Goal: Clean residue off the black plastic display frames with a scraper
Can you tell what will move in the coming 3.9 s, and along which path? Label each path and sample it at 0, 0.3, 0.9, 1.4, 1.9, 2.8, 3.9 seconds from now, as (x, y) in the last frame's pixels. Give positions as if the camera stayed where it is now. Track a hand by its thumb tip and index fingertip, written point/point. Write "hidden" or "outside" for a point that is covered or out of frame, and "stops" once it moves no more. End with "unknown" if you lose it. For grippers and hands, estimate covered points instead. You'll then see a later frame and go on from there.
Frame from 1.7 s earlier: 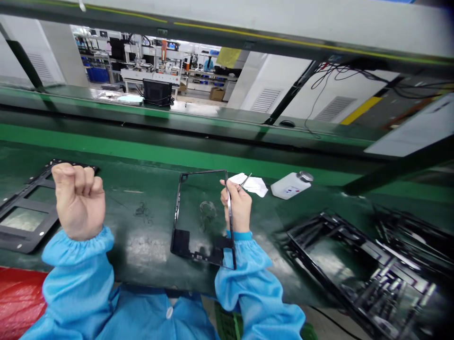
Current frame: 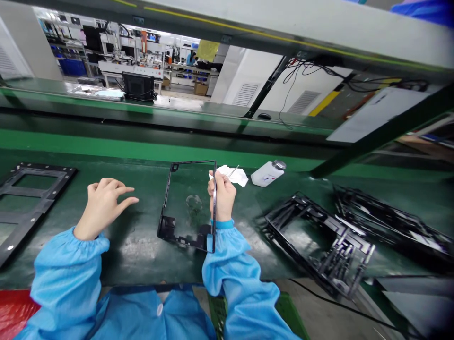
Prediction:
black plastic display frame: (189, 207) (191, 205) (172, 194) (179, 194) (184, 189) (188, 188) (193, 182)
thin metal scraper: (231, 174) (231, 174) (213, 177) (215, 179) (217, 181) (221, 184) (224, 188)
left hand: (137, 196)/(132, 193) (185, 210)/(187, 209) (203, 208)/(195, 212) (201, 204)/(201, 209) (198, 203)/(196, 210) stops
right hand: (218, 171)/(211, 173) (219, 171)/(212, 174) (201, 178)/(195, 184) (202, 177)/(199, 186) (204, 178)/(202, 188) (209, 177)/(205, 187) (213, 180)/(207, 189)

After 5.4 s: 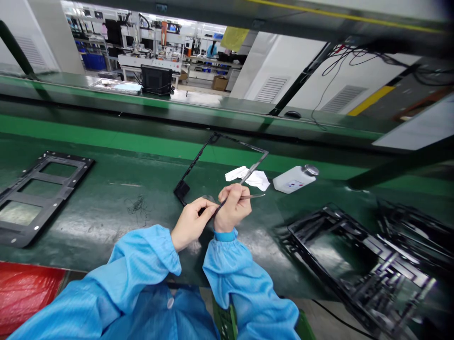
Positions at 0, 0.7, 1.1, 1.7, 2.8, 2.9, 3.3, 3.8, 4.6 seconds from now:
black plastic display frame: (219, 179) (215, 178) (214, 183) (210, 178) (199, 188) (198, 196) (210, 218) stops
thin metal scraper: (249, 196) (245, 198) (250, 192) (242, 195) (258, 198) (259, 198) (242, 274) (227, 279) (222, 281)
left hand: (215, 207)/(219, 211) (211, 208)/(213, 214) (214, 207)/(218, 209) (212, 206)/(210, 211) (204, 224)/(210, 216) (203, 230)/(210, 222) (195, 249)/(201, 239) (192, 251)/(200, 242) (191, 250)/(199, 243)

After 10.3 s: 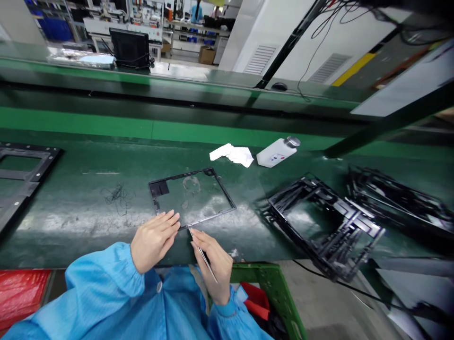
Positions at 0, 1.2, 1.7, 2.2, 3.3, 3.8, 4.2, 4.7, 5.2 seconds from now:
thin metal scraper: (204, 256) (209, 242) (207, 240) (205, 239) (195, 250) (182, 244) (269, 226) (379, 203) (304, 206)
left hand: (174, 232)/(182, 224) (191, 221)/(186, 225) (167, 207)/(169, 214) (94, 186)/(96, 192) (159, 217)/(158, 221) (162, 219)/(166, 223) stops
right hand: (196, 246)/(191, 240) (201, 229)/(197, 218) (199, 230)/(195, 216) (197, 230)/(194, 216) (192, 235)/(182, 221) (181, 233)/(168, 218) unknown

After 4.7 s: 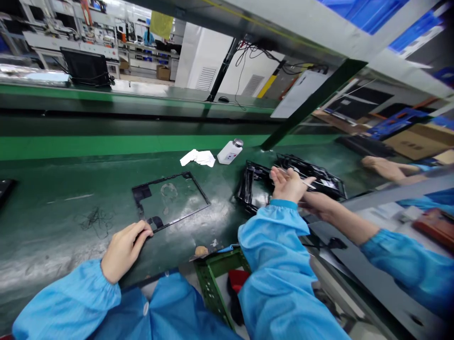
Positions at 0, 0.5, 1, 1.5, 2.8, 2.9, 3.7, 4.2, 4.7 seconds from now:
thin metal scraper: (296, 179) (254, 191) (168, 248) (169, 250) (170, 249) (170, 249) (176, 248) (174, 246) (173, 244)
left hand: (148, 231)/(151, 234) (148, 230)/(151, 233) (144, 224)/(146, 230) (128, 224)/(131, 231) (150, 232)/(148, 236) (150, 233)/(148, 238) (148, 239)/(152, 226) stops
right hand: (289, 172)/(307, 172) (244, 183)/(244, 178) (166, 241)/(155, 229) (166, 242)/(155, 232) (163, 241)/(156, 227) (163, 241)/(157, 227) (166, 246)/(163, 240) (163, 245)/(159, 240) (161, 244)/(158, 241)

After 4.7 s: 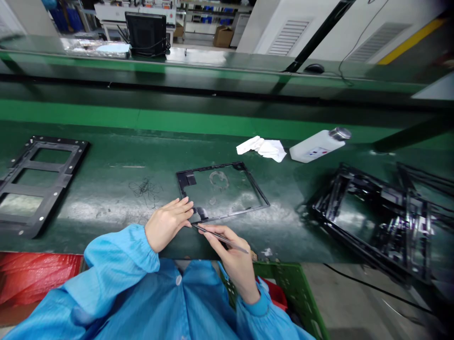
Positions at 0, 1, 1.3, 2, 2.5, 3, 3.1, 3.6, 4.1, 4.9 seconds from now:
black plastic display frame: (222, 192) (223, 194) (225, 194) (220, 192) (219, 191) (222, 191) (222, 191) (223, 190) (228, 198) (228, 210)
thin metal scraper: (221, 238) (206, 257) (203, 261) (211, 245) (232, 242) (225, 247) (234, 242) (242, 229) (246, 231) (240, 235)
left hand: (191, 221)/(196, 212) (180, 221)/(197, 212) (182, 220)/(197, 204) (180, 219)/(198, 206) (180, 218)/(198, 206) (184, 228)/(188, 230) (169, 219)/(172, 222) (154, 193)/(156, 190) (188, 230)/(192, 222) (168, 218)/(177, 209)
right hand: (207, 233)/(204, 229) (201, 249)/(192, 240) (195, 248)/(190, 243) (205, 236)/(194, 227) (216, 233)/(215, 233) (211, 238)/(211, 237) (219, 233)/(219, 232) (227, 220)/(226, 216) (227, 222)/(229, 218) (224, 226)/(226, 222)

